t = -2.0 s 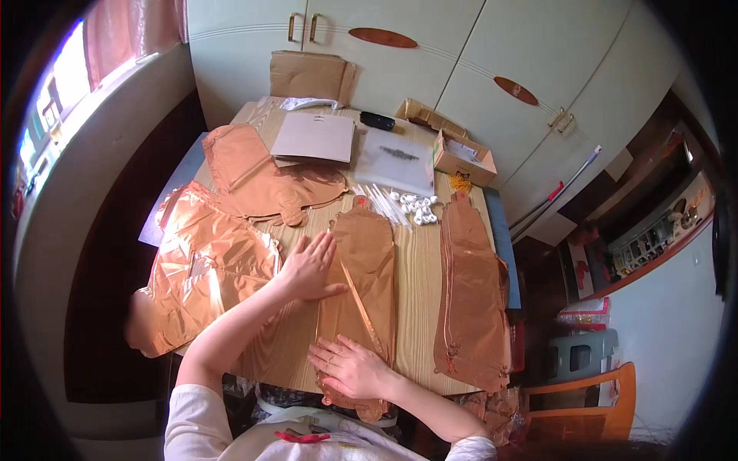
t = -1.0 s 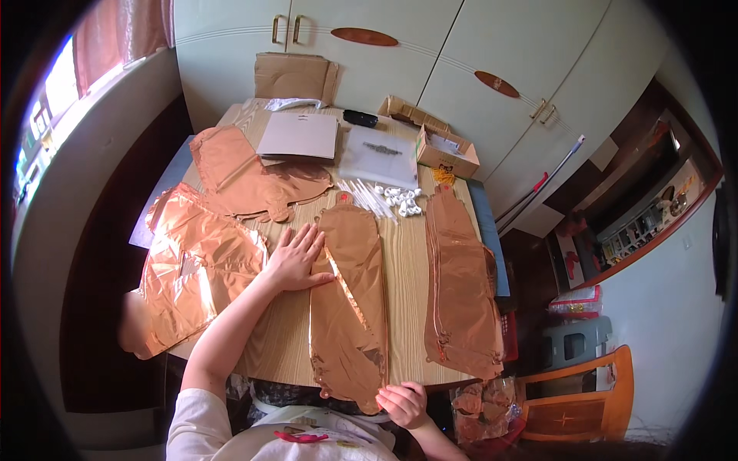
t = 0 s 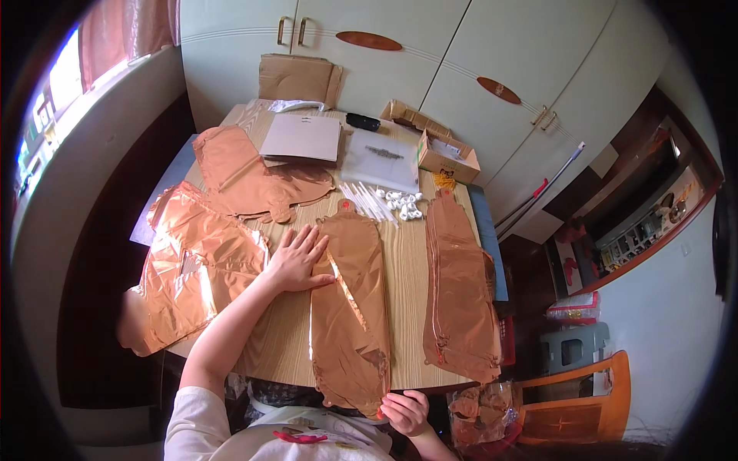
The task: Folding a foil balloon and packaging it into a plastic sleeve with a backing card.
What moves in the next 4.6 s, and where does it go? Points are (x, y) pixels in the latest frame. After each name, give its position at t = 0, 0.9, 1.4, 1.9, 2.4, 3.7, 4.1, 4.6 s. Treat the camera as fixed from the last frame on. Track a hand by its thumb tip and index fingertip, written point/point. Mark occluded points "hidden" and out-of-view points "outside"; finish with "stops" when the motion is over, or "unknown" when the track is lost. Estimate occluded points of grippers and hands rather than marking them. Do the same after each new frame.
right hand: (382, 407)/(382, 408) (384, 334)/(388, 305) (358, 308)/(358, 280) (356, 309)/(357, 281) (355, 310)/(359, 279) (360, 323)/(369, 285) (370, 350)/(376, 293) unknown

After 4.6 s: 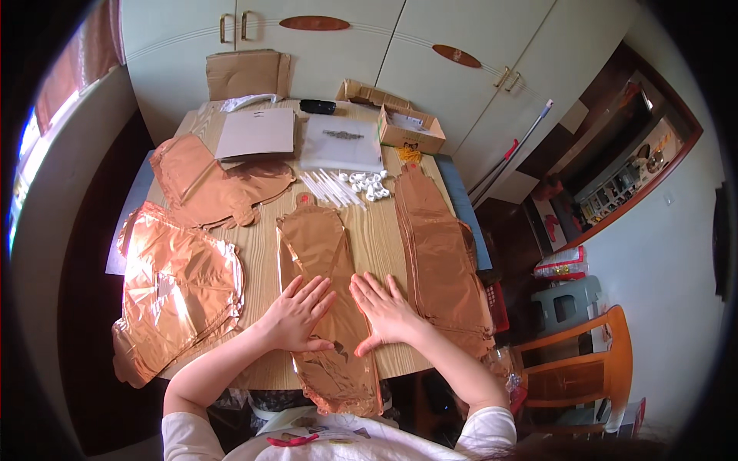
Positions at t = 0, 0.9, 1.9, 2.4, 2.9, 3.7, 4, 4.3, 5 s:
copper foil balloon: (331, 311) (332, 305) (323, 297) (320, 290) (323, 309) (329, 341) stops
printed FALL backing card: (257, 133) (257, 133) (257, 133) (255, 130) (254, 130) (316, 259) (318, 277) (318, 281) (317, 287)
left hand: (333, 346)/(330, 291) (335, 344)/(334, 288) (312, 271)/(291, 225) (284, 152)/(277, 150) (291, 142)/(285, 139) (350, 328)/(342, 317) (294, 305)/(300, 282) (289, 311)/(300, 295) (288, 322)/(300, 301)

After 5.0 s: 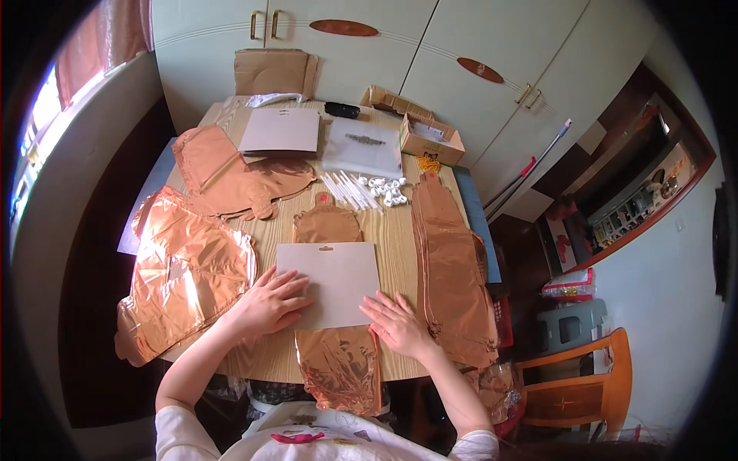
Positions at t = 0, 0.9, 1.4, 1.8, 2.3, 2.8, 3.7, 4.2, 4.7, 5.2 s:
copper foil balloon: (337, 341) (337, 364) (334, 367) (333, 367) (337, 368) (331, 307) (329, 299) (330, 296) (331, 289) (330, 289)
printed FALL backing card: (329, 285) (331, 309) stops
left hand: (297, 318)/(310, 298) (300, 382)/(310, 337) (295, 396)/(307, 340) (292, 387)/(306, 342) (297, 362)/(305, 343) (296, 338)/(293, 335) (360, 385)/(356, 342) (354, 394)/(350, 337) unknown
right hand: (371, 330)/(363, 306) (365, 408)/(345, 399) (378, 382)/(363, 341) (375, 378)/(360, 344) (367, 358)/(365, 339) (358, 336)/(374, 332) (355, 329)/(360, 296) (354, 327)/(358, 299) (355, 294)/(369, 268) (353, 270)/(354, 258)

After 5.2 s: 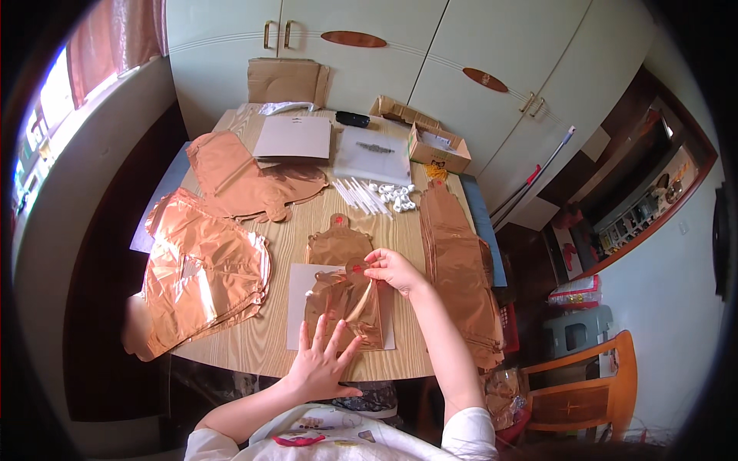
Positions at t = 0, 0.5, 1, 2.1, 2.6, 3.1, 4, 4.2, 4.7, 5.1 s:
copper foil balloon: (343, 288) (344, 288) (337, 289) (340, 304) (341, 308) (343, 312) (344, 285) (342, 285) (330, 292) (323, 296)
printed FALL backing card: (340, 307) (340, 307) (340, 307) (337, 322) (338, 324) (383, 249) (376, 326) (383, 328) (383, 306) (380, 298)
right hand: (364, 271)/(365, 260) (366, 269)/(366, 256) (342, 324)/(348, 291) (353, 318)/(370, 285) (378, 287)/(385, 283) (438, 240)/(439, 236) (434, 355)/(435, 356) (452, 360)/(450, 360) (421, 354)/(416, 353) (393, 331)/(390, 325)

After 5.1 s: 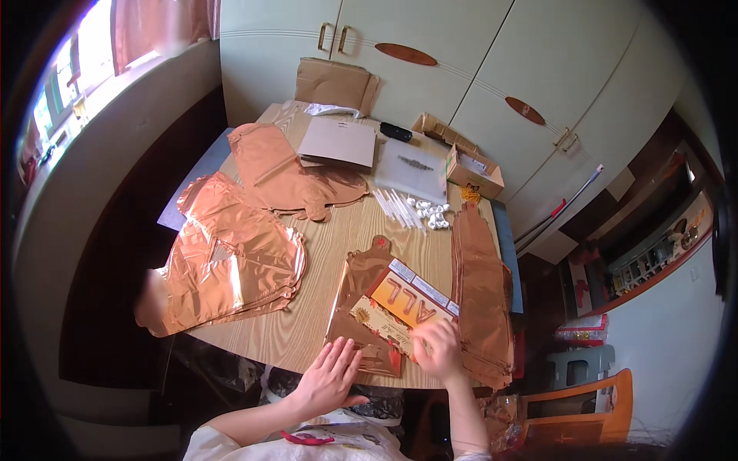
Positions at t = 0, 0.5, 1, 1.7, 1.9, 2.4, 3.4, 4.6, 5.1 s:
copper foil balloon: (351, 300) (348, 306) (349, 308) (362, 277) (352, 323) (350, 305) (367, 310) (370, 294) (369, 283)
printed FALL backing card: (405, 308) (406, 308) (406, 308) (406, 308) (406, 308) (406, 308) (429, 285) (356, 366) (367, 342)
left hand: (366, 398)/(356, 353) (370, 404)/(371, 356) stops
right hand: (414, 340)/(412, 334) (343, 276)/(349, 265) (340, 276)/(348, 266) (326, 333)/(328, 269) (329, 308)/(344, 250) (341, 258)/(367, 221) (455, 245)/(456, 241) (387, 306)/(391, 292) (391, 306)/(393, 290)

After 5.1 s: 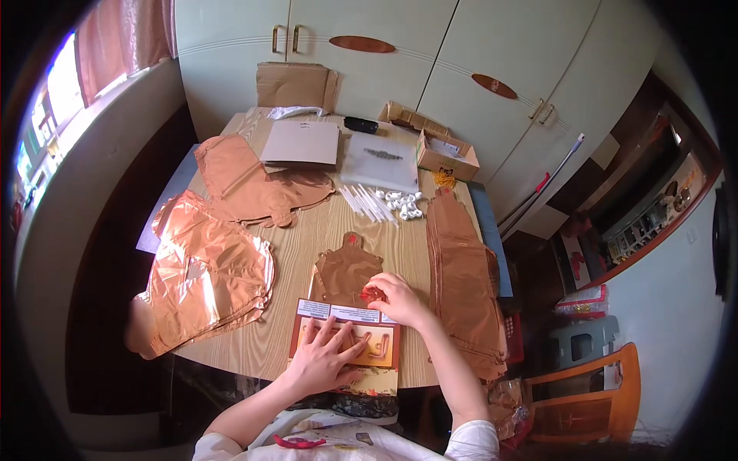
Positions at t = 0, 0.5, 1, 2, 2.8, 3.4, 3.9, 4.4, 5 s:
copper foil balloon: (345, 284) (347, 280) (347, 282) (347, 289) (340, 341) (341, 343) (344, 347) (343, 345) (354, 353)
left hand: (361, 375)/(366, 342) (362, 373)/(365, 341) (362, 375)/(367, 343) (358, 386)/(367, 355) (349, 375)/(352, 351) (311, 330)/(328, 304) (315, 338)/(334, 319) (312, 353)/(328, 321) (361, 343)/(357, 309)
right hand: (370, 304)/(370, 288) (368, 277)/(385, 253) (366, 286)/(375, 277) (365, 311)/(374, 309) (367, 333)/(358, 327) (364, 335)/(357, 330) (368, 338)/(362, 329) (371, 341)/(362, 334) (370, 344)/(362, 331)

